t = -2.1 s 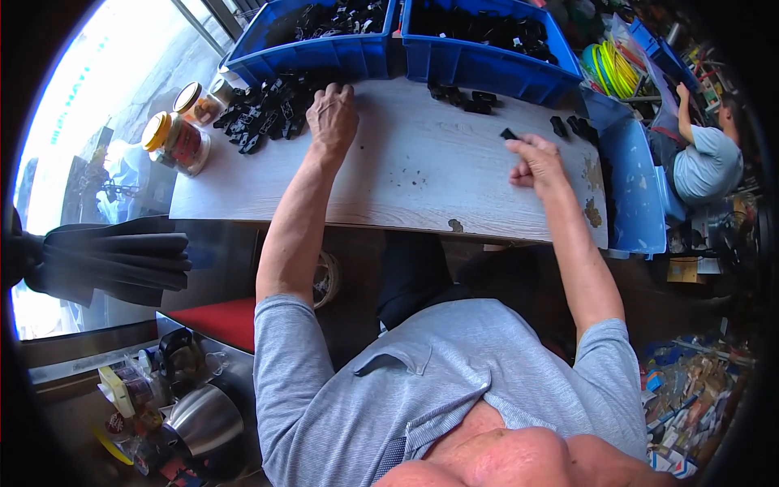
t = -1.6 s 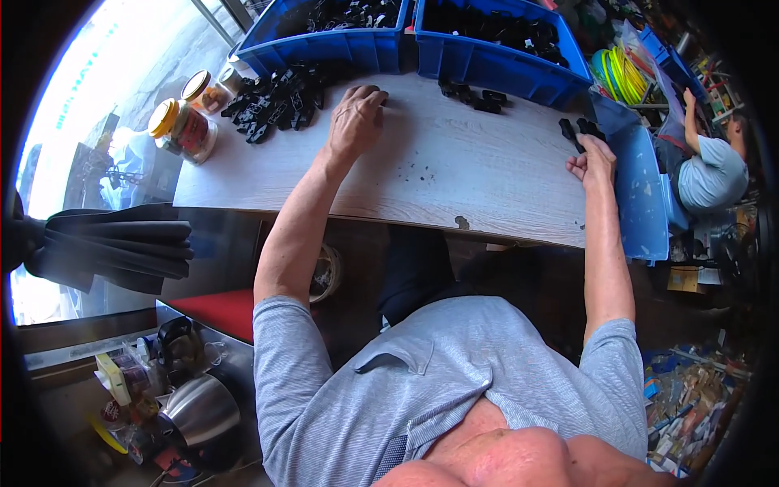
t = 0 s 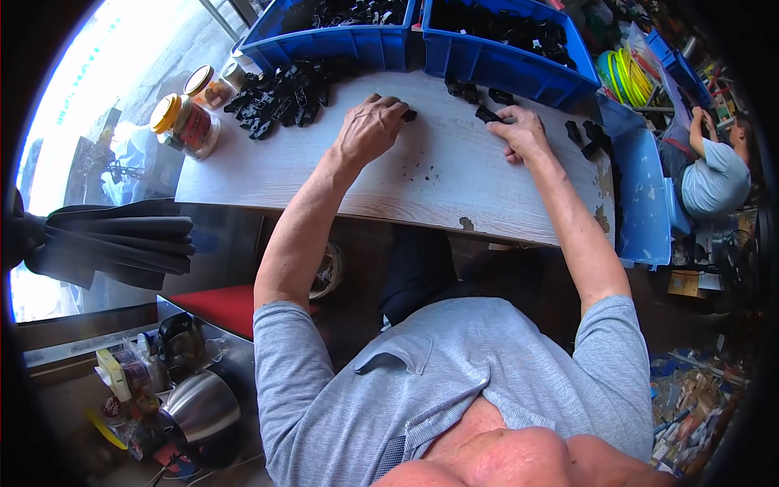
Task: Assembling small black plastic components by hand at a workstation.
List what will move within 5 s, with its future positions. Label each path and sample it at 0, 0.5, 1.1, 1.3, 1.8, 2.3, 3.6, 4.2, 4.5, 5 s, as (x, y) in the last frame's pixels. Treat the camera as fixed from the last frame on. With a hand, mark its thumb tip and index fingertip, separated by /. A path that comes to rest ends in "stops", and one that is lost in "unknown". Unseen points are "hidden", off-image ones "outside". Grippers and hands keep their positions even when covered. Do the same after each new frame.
small black plastic insert: (409, 116) (472, 135) (464, 135) (473, 130) hidden hidden hidden hidden hidden hidden
black plastic housing: (488, 116) (481, 135) (474, 139) (481, 135) hidden hidden hidden hidden hidden hidden
small black plastic insert: hidden hidden hidden hidden (357, 107) (386, 110) (410, 93) (418, 78) (421, 81) (460, 109)
black plastic housing: (500, 96) (500, 96) (500, 96) (500, 96) (500, 96) (500, 96) (484, 121) (481, 119) (478, 118) (486, 119)
left hand: (398, 120)/(405, 107) (461, 136)/(475, 125) (445, 137)/(453, 118) (340, 112)/(335, 98) (348, 127)/(351, 106) (375, 129)/(381, 112) (405, 108)/(396, 91) (412, 85)/(409, 67) (415, 95)/(416, 81) (451, 115)/(451, 98)
right hand: (488, 126)/(496, 119) (476, 146)/(476, 134) (478, 147)/(478, 135) (480, 142)/(487, 135) (555, 124)/(559, 126) (556, 118)/(560, 115) (482, 119)/(495, 132) (485, 129)/(490, 127) (489, 132)/(489, 107) (480, 134)/(478, 112)

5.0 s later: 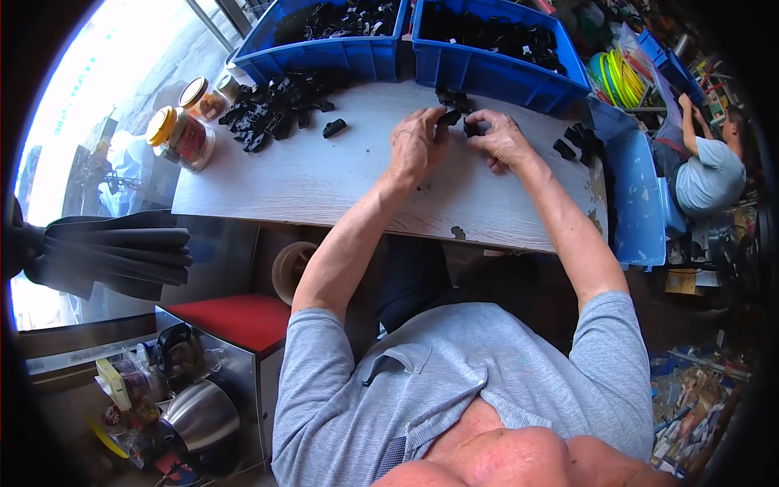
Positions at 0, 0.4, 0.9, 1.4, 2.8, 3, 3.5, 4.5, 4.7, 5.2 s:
small black plastic insert: (449, 118) (440, 117) (439, 122) (455, 134) (449, 137) (448, 137) (453, 139) hidden hidden hidden
black plastic housing: (475, 128) (473, 131) (450, 135) (467, 132) (460, 137) (460, 137) (465, 138) (511, 124) (552, 128) hidden
small black plastic insert: (335, 127) (335, 127) (335, 127) (335, 127) (335, 127) (335, 127) (335, 127) (347, 126) (350, 140) (360, 144)
left hand: (440, 125)/(440, 108) (436, 123)/(434, 109) (434, 132)/(430, 118) (445, 146)/(453, 131) (436, 137)/(447, 128) (434, 136)/(448, 128) (437, 145)/(452, 133) (338, 121)/(334, 121) (324, 128)/(334, 110) (358, 145)/(359, 129)
right hand: (470, 142)/(468, 120) (479, 130)/(479, 115) (455, 148)/(455, 148) (460, 142)/(456, 125) (456, 147)/(456, 135) (453, 144)/(458, 134) (457, 146)/(456, 133) (512, 129)/(515, 130) (554, 128)/(557, 129) (491, 121)/(502, 120)

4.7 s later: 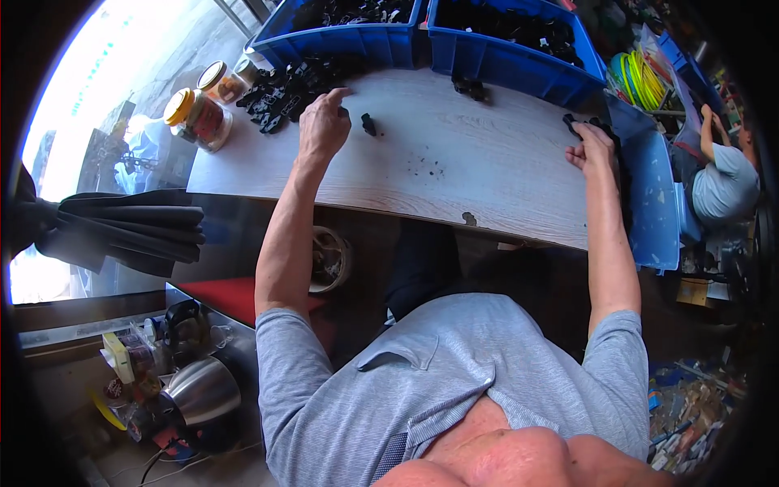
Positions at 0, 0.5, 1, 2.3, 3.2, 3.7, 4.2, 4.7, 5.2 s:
small black plastic insert: (369, 124) (379, 128) (407, 138) (474, 135) hidden hidden hidden hidden hidden
black plastic housing: (477, 91) (477, 91) (480, 90) (486, 138) (524, 111) hidden hidden hidden hidden
black plastic housing: (460, 84) (460, 84) (460, 84) (460, 84) (460, 84) (460, 84) (451, 98) (464, 126) (468, 128)
small black plastic insert: hidden hidden hidden hidden (384, 124) (422, 126) (410, 117) (455, 127) (461, 131)
left hand: (344, 111)/(354, 94) (376, 129)/(378, 113) (396, 145)/(395, 134) (457, 149)/(470, 130) (375, 137)/(380, 123) (408, 141)/(414, 123) (404, 127)/(408, 111) (443, 126)/(456, 116) (449, 136)/(463, 124)
right hand: (573, 123)/(576, 124) (510, 111)/(521, 112) (474, 100)/(491, 93) (480, 146)/(478, 133) (525, 118)/(530, 118) (483, 92)/(498, 94) (459, 108)/(468, 102) (463, 139)/(465, 129) (464, 139)/(463, 129)

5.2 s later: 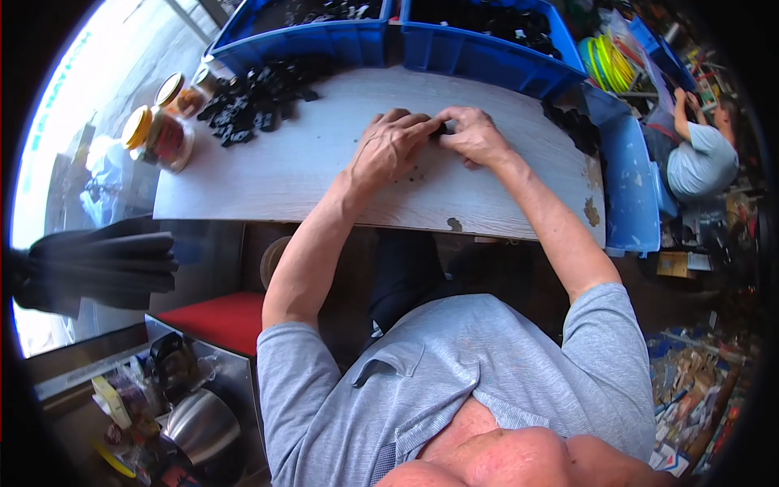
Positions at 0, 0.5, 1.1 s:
left hand: (423, 137)/(437, 124) (422, 146)/(430, 114) (548, 151)/(541, 103)
right hand: (439, 139)/(436, 127) (473, 121)/(476, 116) (587, 106)/(595, 111)

